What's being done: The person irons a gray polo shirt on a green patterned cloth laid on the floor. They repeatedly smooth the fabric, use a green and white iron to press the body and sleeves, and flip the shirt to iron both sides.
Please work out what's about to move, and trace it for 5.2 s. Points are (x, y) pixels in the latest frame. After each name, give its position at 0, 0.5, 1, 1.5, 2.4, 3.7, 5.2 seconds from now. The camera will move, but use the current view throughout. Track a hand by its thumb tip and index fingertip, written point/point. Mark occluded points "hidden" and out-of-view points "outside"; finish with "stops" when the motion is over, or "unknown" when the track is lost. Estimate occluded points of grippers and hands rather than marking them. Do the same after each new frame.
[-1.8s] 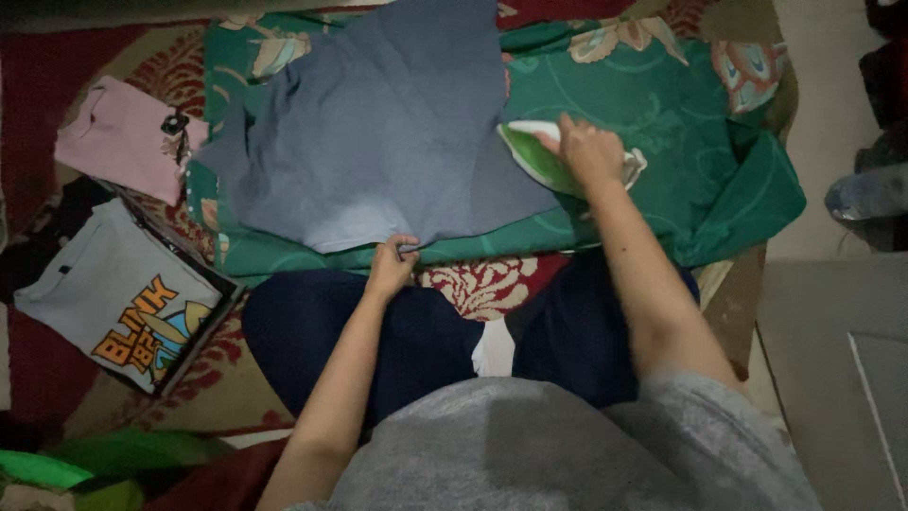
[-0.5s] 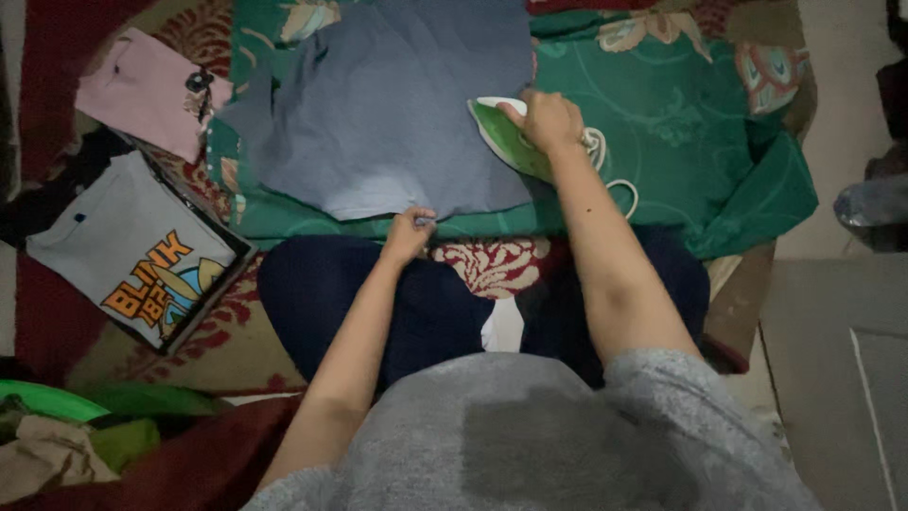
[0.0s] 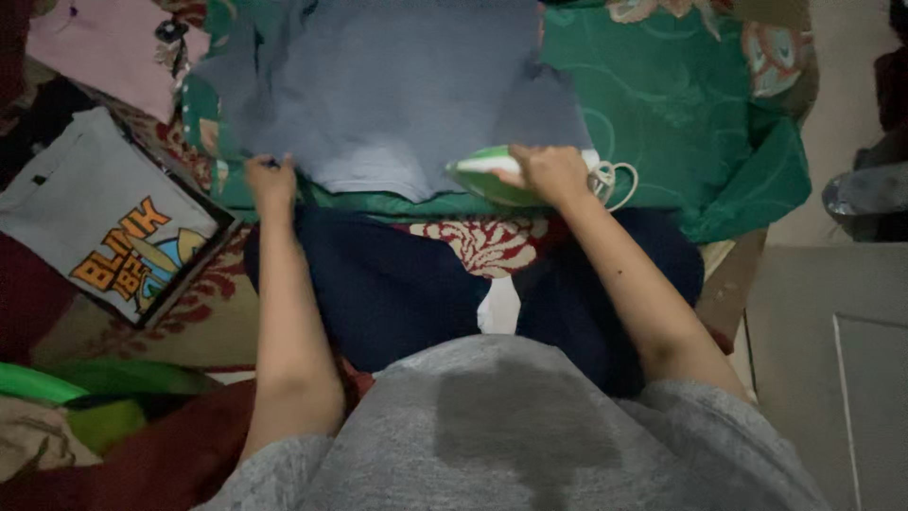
green and white iron: (514, 175) (468, 121) (445, 194) (375, 169) (560, 162) (588, 136) (683, 93)
left hand: (291, 151)/(271, 155) (271, 161)/(243, 146) (257, 164)/(236, 138) (209, 178)/(225, 148) (194, 171)/(214, 140) (457, 242)/(465, 186) (464, 233)/(446, 181)
right hand: (493, 173)/(512, 152) (440, 97)/(477, 93) (410, 200)/(428, 174) (332, 161)/(348, 139) (539, 153)/(558, 133) (585, 103)/(615, 111) (706, 90)/(716, 98)

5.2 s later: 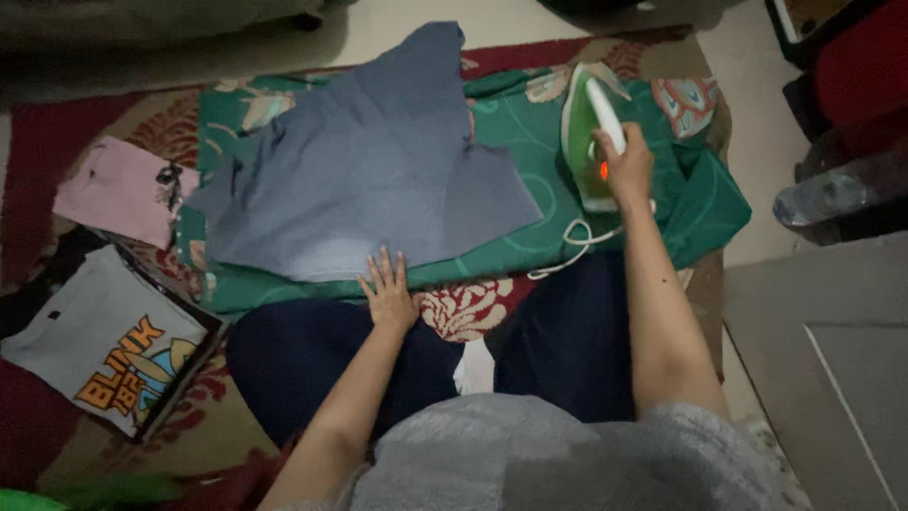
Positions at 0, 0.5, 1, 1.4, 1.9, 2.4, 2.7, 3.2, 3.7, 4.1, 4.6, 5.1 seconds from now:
green and white iron: (593, 139) (614, 184) (616, 176) stops
gray polo shirt: (362, 173) (362, 173) (362, 173) (362, 173) (362, 173) (356, 180) (348, 187) (353, 201) (360, 237) (362, 213) (352, 210) (390, 96)
left hand: (426, 297)/(398, 253) (425, 303)/(398, 258) (440, 293)/(427, 267) (440, 274)/(437, 266) (455, 228)/(459, 231) (437, 253)/(429, 259) (404, 315)/(401, 317) (331, 352)/(332, 346) (245, 311)/(250, 308) (277, 254)/(253, 257) (273, 224)/(264, 224) unknown
right hand: (598, 135)/(612, 139) (614, 210)/(640, 202) (610, 204)/(644, 193) (579, 223)/(608, 205) (495, 249)/(488, 230) (502, 245)/(499, 234) (484, 226)/(484, 222) (451, 161)/(444, 159) (508, 252)/(496, 252) (468, 200)/(503, 172) (444, 215)/(452, 208) (493, 120)/(532, 110)

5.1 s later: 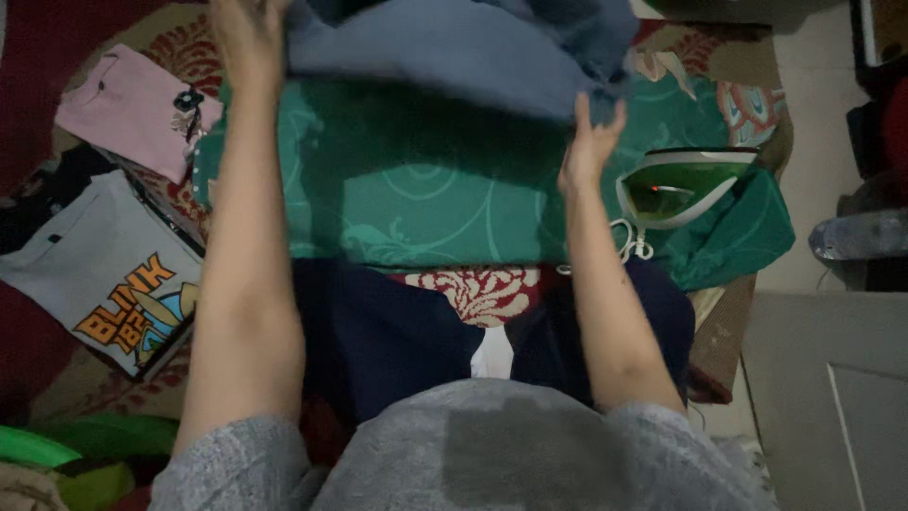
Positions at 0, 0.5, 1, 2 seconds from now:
gray polo shirt: (454, 50) (444, 123) (426, 93) (431, 144)
right hand: (579, 104)/(618, 99) (542, 194)/(565, 178) (557, 175)/(614, 134) (547, 243)/(571, 230)

